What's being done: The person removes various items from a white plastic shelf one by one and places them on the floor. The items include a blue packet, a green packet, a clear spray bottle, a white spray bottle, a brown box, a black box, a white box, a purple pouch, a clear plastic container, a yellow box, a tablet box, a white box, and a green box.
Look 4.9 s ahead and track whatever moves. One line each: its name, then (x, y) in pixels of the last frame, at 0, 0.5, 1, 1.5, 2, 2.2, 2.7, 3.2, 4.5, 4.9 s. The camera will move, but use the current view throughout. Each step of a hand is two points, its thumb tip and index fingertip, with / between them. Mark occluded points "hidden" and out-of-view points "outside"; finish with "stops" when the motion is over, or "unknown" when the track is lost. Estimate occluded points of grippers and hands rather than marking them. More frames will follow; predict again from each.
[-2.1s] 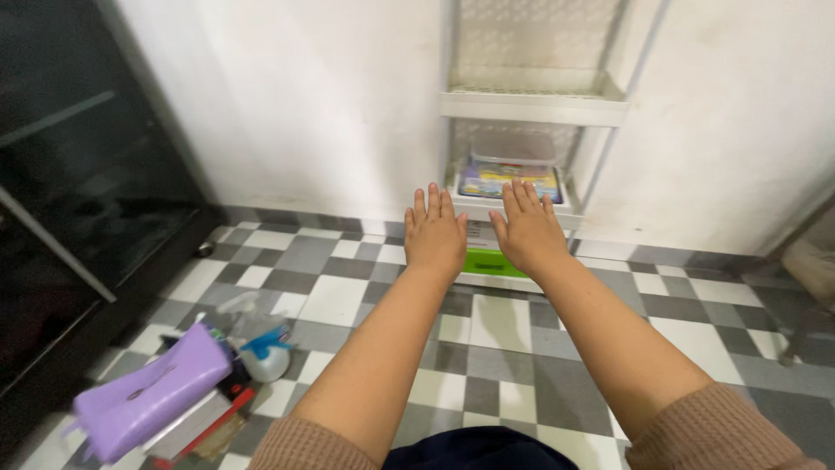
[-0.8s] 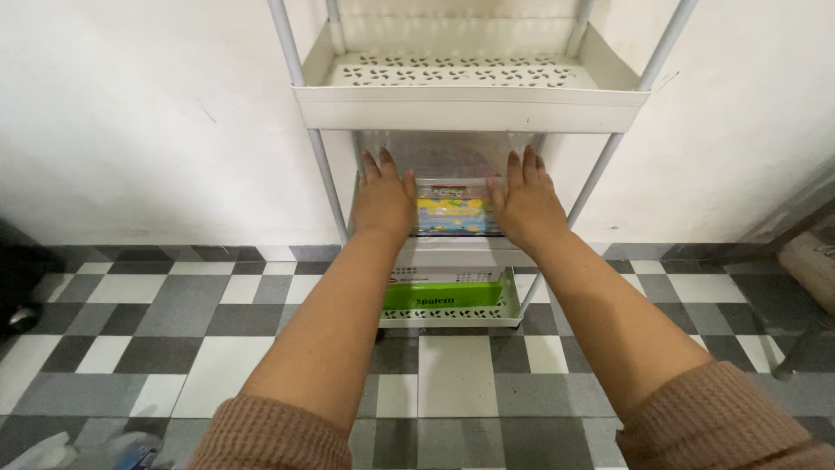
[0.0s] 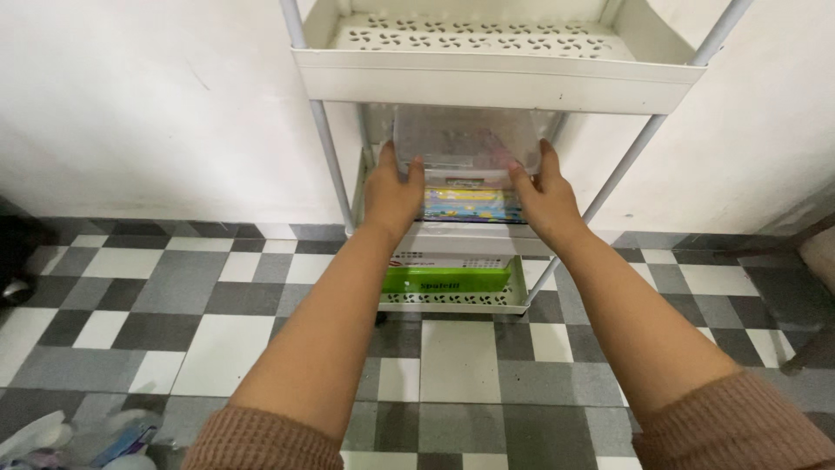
clear plastic container: (466, 144) (454, 208) (375, 321) (139, 447) outside outside outside outside outside outside
left hand: (419, 160)/(391, 140) (400, 248)/(370, 217) (311, 380)/(277, 342) outside outside outside outside outside outside outside
right hand: (513, 169)/(548, 144) (502, 261)/(536, 216) (429, 391)/(465, 327) outside/(219, 436) outside outside outside outside outside outside/(153, 454)

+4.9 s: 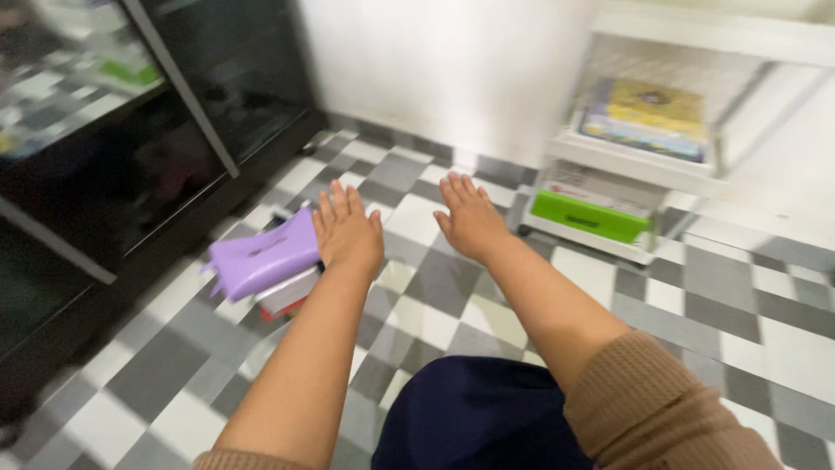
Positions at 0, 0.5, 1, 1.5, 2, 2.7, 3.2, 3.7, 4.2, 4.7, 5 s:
yellow floral box-shaped pack: (647, 116) (647, 116) (647, 116) (647, 116) (656, 129) (653, 141) (650, 148) (637, 162) (550, 187) (424, 223) (395, 264)
left hand: (376, 212)/(347, 186) (577, 164)/(560, 132) (636, 158)/(621, 133) (629, 126)/(611, 106) (622, 123)/(605, 124) (621, 134)/(605, 139) (611, 136)/(595, 130) (594, 158)/(580, 147) (508, 193)/(496, 180) (383, 244)/(366, 233) (359, 289)/(344, 276)
right hand: (437, 214)/(446, 179) (612, 183)/(635, 148) (674, 181)/(699, 155) (691, 148)/(716, 130) (690, 140)/(717, 133) (696, 150)/(704, 160) (700, 157)/(701, 166) (689, 169)/(697, 166) (598, 197)/(603, 187) (470, 227)/(473, 212) (439, 262)/(444, 244)

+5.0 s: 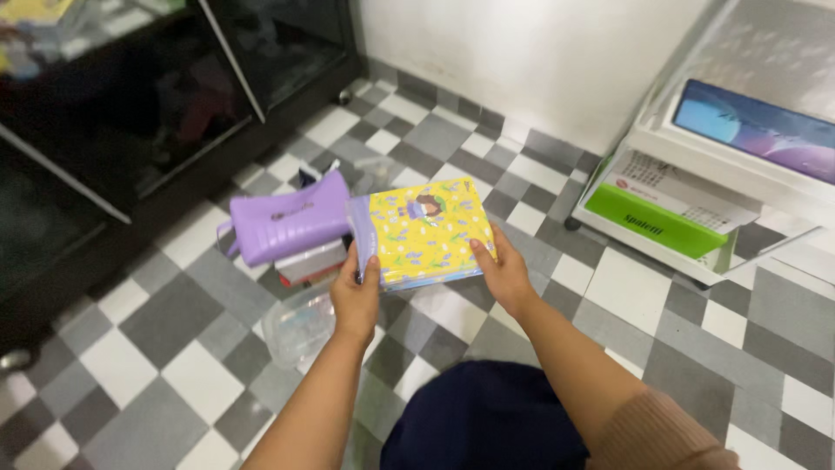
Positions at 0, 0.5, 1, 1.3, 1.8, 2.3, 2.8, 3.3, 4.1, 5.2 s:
yellow floral box-shaped pack: (421, 234) (432, 263) (412, 278) (399, 278) (392, 274) (412, 265) stops
XPAD 20 tablet box: (754, 133) (754, 133) (754, 133) (754, 133) (754, 133) (754, 133) (754, 133) (754, 133) (754, 133) (740, 151)
left hand: (376, 258)/(361, 239) (395, 292)/(377, 276) (378, 309)/(366, 297) (367, 308)/(355, 296) (365, 299)/(346, 287) (378, 270)/(359, 254) (372, 238)/(349, 218) (430, 183)/(405, 157) (764, 174)/(746, 139) (705, 133)/(670, 120)
right hand: (475, 240)/(484, 219) (474, 273)/(479, 252) (447, 283)/(454, 263) (431, 282)/(439, 265) (424, 281)/(439, 260) (435, 262)/(445, 236) (457, 228)/(471, 194) (517, 195)/(540, 154) outside outside

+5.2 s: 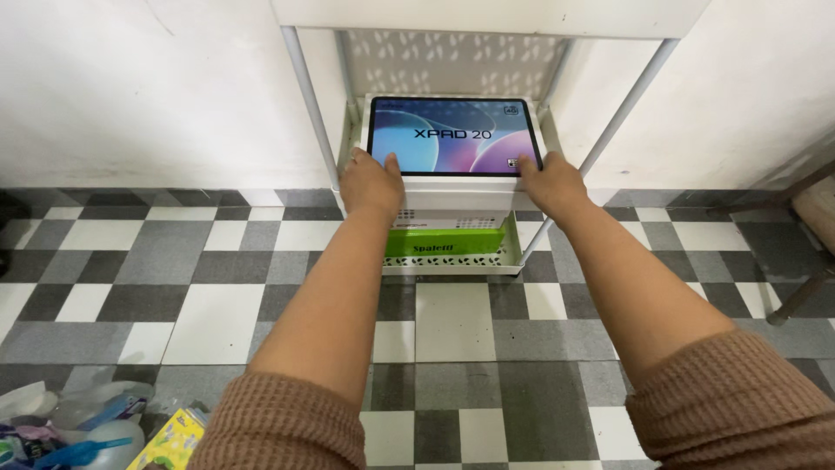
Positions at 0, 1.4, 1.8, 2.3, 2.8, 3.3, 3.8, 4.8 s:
XPAD 20 tablet box: (451, 138) (448, 159) (452, 169) (448, 183) (388, 238) (193, 323) outside outside
left hand: (391, 159)/(354, 155) (362, 200)/(344, 182) (365, 225)/(346, 195) (351, 261)/(331, 222) (264, 375)/(233, 325) outside outside outside
right hand: (521, 158)/(541, 170) (520, 206)/(557, 179) (526, 223)/(548, 199) (526, 251)/(543, 221) (476, 339)/(493, 290) (277, 442)/(304, 356) outside outside

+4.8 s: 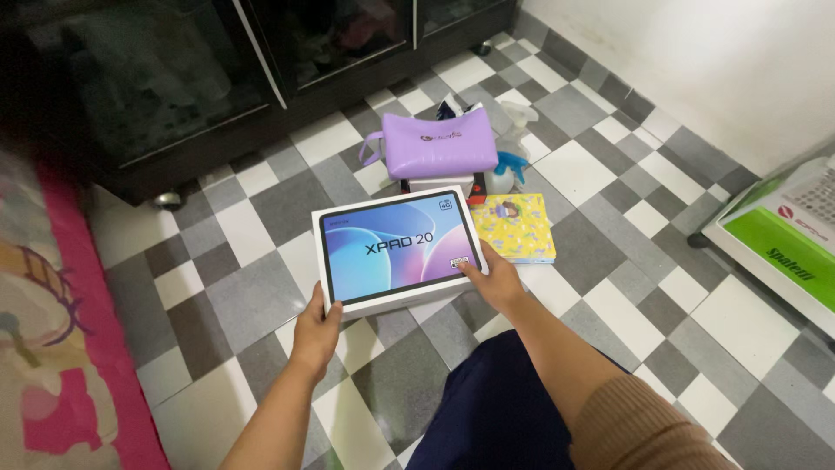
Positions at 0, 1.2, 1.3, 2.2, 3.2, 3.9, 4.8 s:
XPAD 20 tablet box: (398, 247) (410, 223) (411, 222) (419, 212) stops
left hand: (339, 304)/(322, 279) (361, 262)/(344, 248) (362, 262)/(345, 246) (442, 182)/(422, 158) outside (821, 247)/(819, 213) (832, 207)/(782, 179)
right hand: (461, 266)/(472, 240) (461, 239)/(478, 216) (462, 239)/(481, 217) (519, 180)/(539, 151) outside outside outside

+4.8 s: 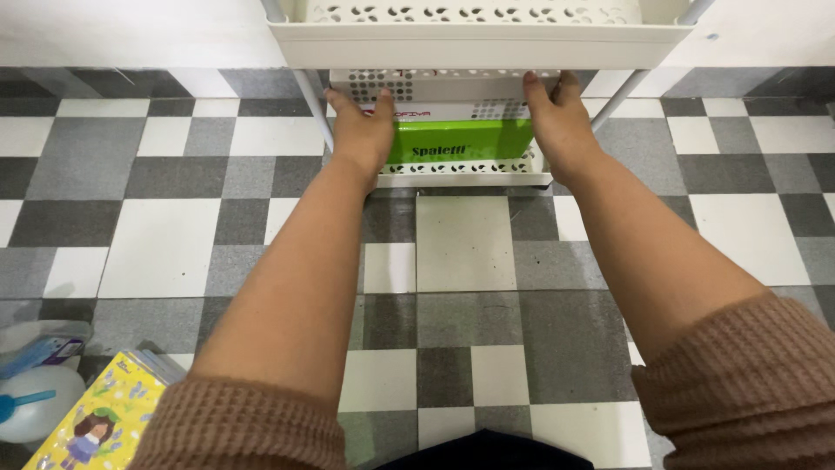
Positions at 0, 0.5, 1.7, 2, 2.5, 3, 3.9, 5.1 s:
white Sofiya box: (450, 94) (448, 94) (440, 164) (440, 185) (414, 242) (252, 375) outside outside
left hand: (385, 101)/(327, 95) (394, 107)/(330, 84) (359, 168)/(342, 167) (355, 188)/(342, 189) (310, 239)/(297, 235) (152, 372)/(154, 361) outside outside
right hand: (529, 78)/(554, 67) (534, 78)/(553, 71) (520, 164)/(536, 151) (524, 180)/(538, 163) (520, 225)/(535, 194) (396, 311)/(418, 252) outside outside

